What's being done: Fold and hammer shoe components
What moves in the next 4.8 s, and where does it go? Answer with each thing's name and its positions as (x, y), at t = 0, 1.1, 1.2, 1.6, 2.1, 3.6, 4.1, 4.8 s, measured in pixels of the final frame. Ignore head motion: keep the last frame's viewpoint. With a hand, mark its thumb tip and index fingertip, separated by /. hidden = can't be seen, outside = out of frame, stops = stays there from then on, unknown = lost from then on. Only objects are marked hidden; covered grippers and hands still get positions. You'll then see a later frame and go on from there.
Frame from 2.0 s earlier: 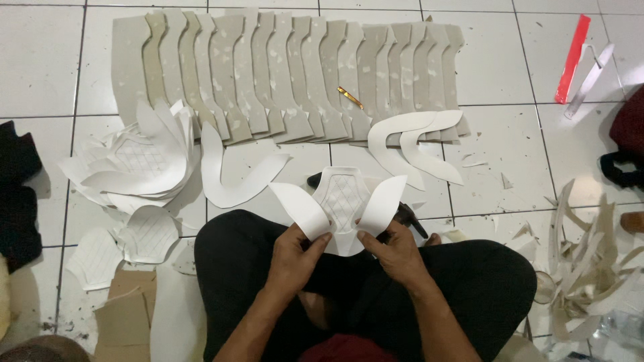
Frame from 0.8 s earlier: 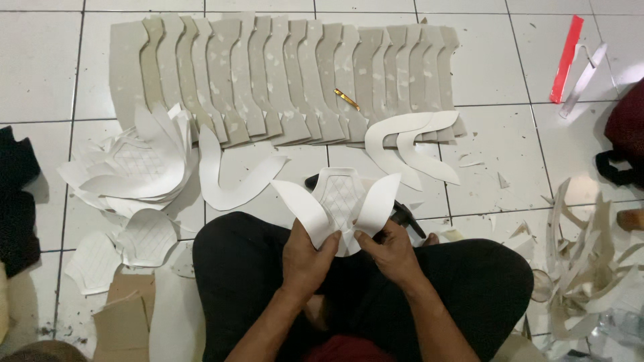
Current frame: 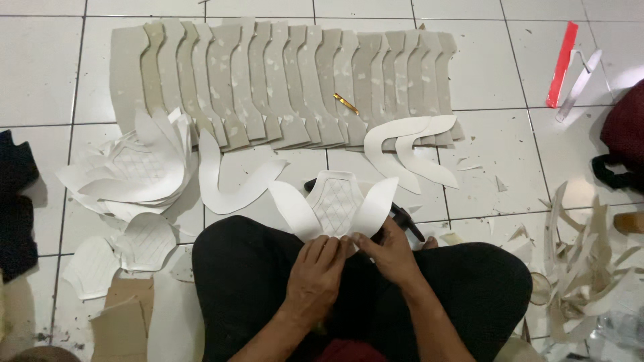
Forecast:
left hand: (342, 257)/(347, 237) (350, 249)/(355, 224) (350, 247)/(355, 222) (349, 245)/(354, 221) (350, 248)/(354, 223) (316, 224)/(310, 219) (317, 228)/(309, 228) (312, 212)/(306, 202)
right hand: (354, 235)/(359, 217) (366, 220)/(371, 216) (365, 220)/(371, 216) (367, 217)/(372, 212) (366, 210)/(371, 205) (335, 255)/(329, 230) (334, 257)/(327, 229) (321, 257)/(321, 221)

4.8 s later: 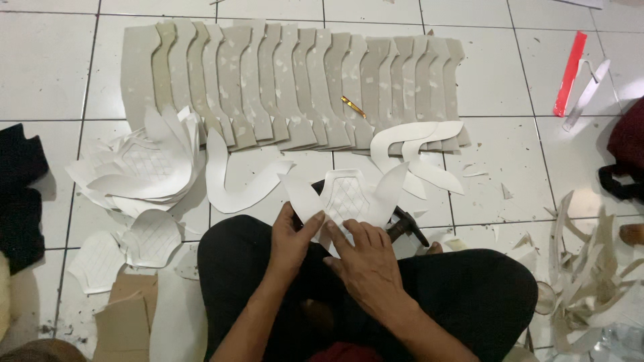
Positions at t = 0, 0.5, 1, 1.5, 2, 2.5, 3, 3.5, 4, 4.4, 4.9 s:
white shoe upper with quilted centre: (344, 206) (345, 206) (345, 205) (344, 203) (338, 211) (328, 213) (314, 217) (323, 215) (333, 199) (334, 199) (354, 205)
dark cobbler's hammer: (402, 226) (402, 226) (402, 226) (402, 226) (390, 228) (414, 209) (423, 206) (381, 201) (375, 231) (371, 236) (360, 228)
left hand: (321, 215)/(315, 204) (317, 212)/(310, 202) (317, 208)/(310, 202) (322, 207)/(319, 208) (316, 202)/(310, 197) (315, 226)/(311, 214) (302, 230)/(297, 216) (313, 229)/(308, 218) (325, 213)/(317, 199) (304, 208)/(305, 219) (325, 222)/(322, 207)
right hand: (329, 259)/(330, 224) (329, 261)/(329, 225) (329, 260)/(330, 225) (326, 257)/(328, 218) (396, 225)/(406, 223) (405, 217)/(431, 211) (408, 222)/(418, 207) (378, 223)/(379, 205) (371, 248)/(380, 214) (371, 253)/(379, 222) (361, 247)/(367, 216)

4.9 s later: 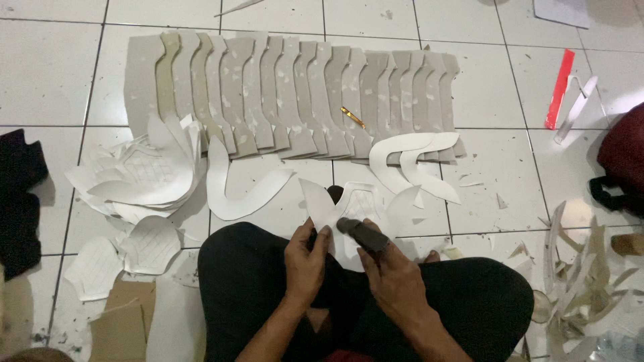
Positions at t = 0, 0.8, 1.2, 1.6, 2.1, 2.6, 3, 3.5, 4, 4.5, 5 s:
white shoe upper with quilted centre: (354, 213) (349, 232) (344, 228) (339, 235) (348, 243) (356, 256) (352, 265) (352, 267) (351, 264) (317, 244) (129, 170)
dark cobbler's hammer: (364, 235) (414, 203) (420, 224) (417, 229) (384, 233) stops
left hand: (325, 230)/(323, 215) (330, 232)/(327, 234) (302, 216)/(302, 216) (309, 224)/(310, 205) (319, 243)/(317, 219) (329, 258)/(327, 243) (321, 252)/(329, 237) (322, 252)/(330, 242) (317, 249)/(327, 242) (286, 252)/(288, 236) (194, 235)/(187, 230)
right hand: (361, 255)/(367, 224) (396, 218)/(407, 207) (410, 221)/(406, 235) (400, 227)/(396, 230) (412, 244)/(390, 224) (392, 240)/(388, 235) (385, 248)/(380, 236) (385, 245)/(380, 234) (385, 244)/(377, 233) (379, 248)/(377, 234) (379, 252)/(371, 245)

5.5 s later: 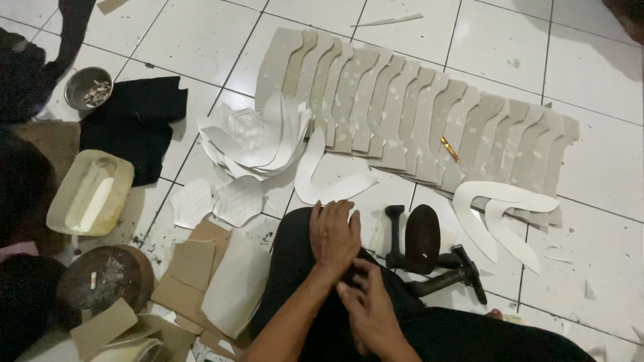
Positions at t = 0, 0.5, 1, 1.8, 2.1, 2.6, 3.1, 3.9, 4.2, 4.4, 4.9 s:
white U-shaped shoe strip: (465, 194) (465, 194) (465, 194) (465, 194) (465, 194) (459, 205) (515, 219) (532, 265) (451, 278) (422, 273) (417, 282)
left hand: (355, 211)/(354, 205) (342, 179)/(347, 181) (341, 182)/(348, 183) (354, 181)/(357, 186) (371, 191)/(370, 199) (375, 195)/(373, 197) (374, 195)/(373, 197) (399, 259)/(402, 265) (435, 263)/(441, 254) (411, 243)/(419, 240) (408, 256)/(410, 238)
right hand: (342, 286)/(351, 264) (302, 327)/(306, 314) (308, 324)/(311, 318) (407, 322)/(395, 319) (485, 210)/(488, 209) (451, 218)/(468, 210) (535, 230)/(535, 214) (546, 270)/(552, 262) (456, 272)/(464, 259) (468, 269)/(470, 248) (450, 278)/(453, 257)

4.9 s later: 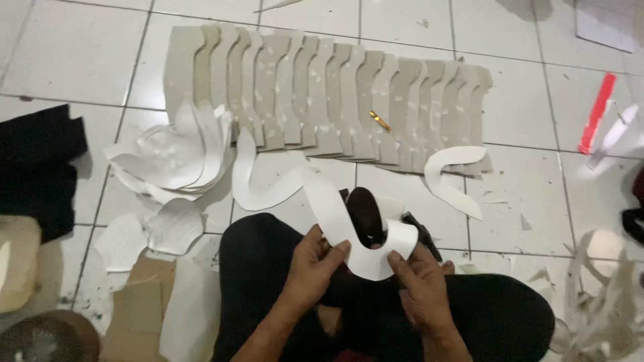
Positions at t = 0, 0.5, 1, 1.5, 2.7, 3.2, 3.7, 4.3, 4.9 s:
white U-shaped shoe strip: (368, 262) (385, 268) (384, 274) (446, 288) (474, 310) (463, 292) (445, 293) (418, 295) (364, 262)
white quilted shoe panel: (122, 242) (122, 242) (115, 243) (110, 215) (360, 220) (361, 215) (364, 209) stops
left hand: (346, 244)/(346, 225) (177, 230)/(168, 223) (127, 259)/(83, 267) (97, 233)/(97, 239) (350, 217)/(340, 202) (348, 227)/(337, 203) (336, 230)/(326, 225) (392, 298)/(397, 255) (346, 252)/(347, 238)
right hand: (391, 254)/(393, 232) (394, 256)/(400, 237) (394, 261)/(399, 236) (462, 268)/(456, 253) (479, 324)/(454, 283) (466, 325)/(452, 303) unknown

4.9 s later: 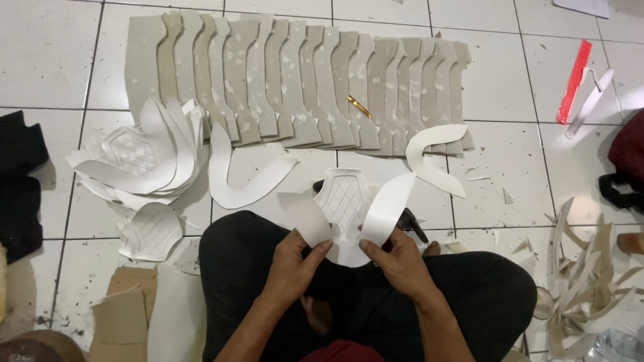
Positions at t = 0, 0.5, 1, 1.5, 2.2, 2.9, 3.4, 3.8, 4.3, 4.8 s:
left hand: (328, 244)/(329, 230) (327, 239)/(327, 222) (323, 233)/(327, 222) (328, 235)/(326, 222) (334, 237)/(325, 223) (342, 237)/(325, 218) stops
right hand: (362, 242)/(360, 231) (361, 240)/(361, 225) (359, 237)/(363, 220) (359, 235)/(365, 218) (357, 236)/(364, 219) (366, 233)/(368, 228) (366, 229)/(372, 212) (368, 219)/(377, 198) (373, 212)/(376, 207) (372, 206)/(375, 193)

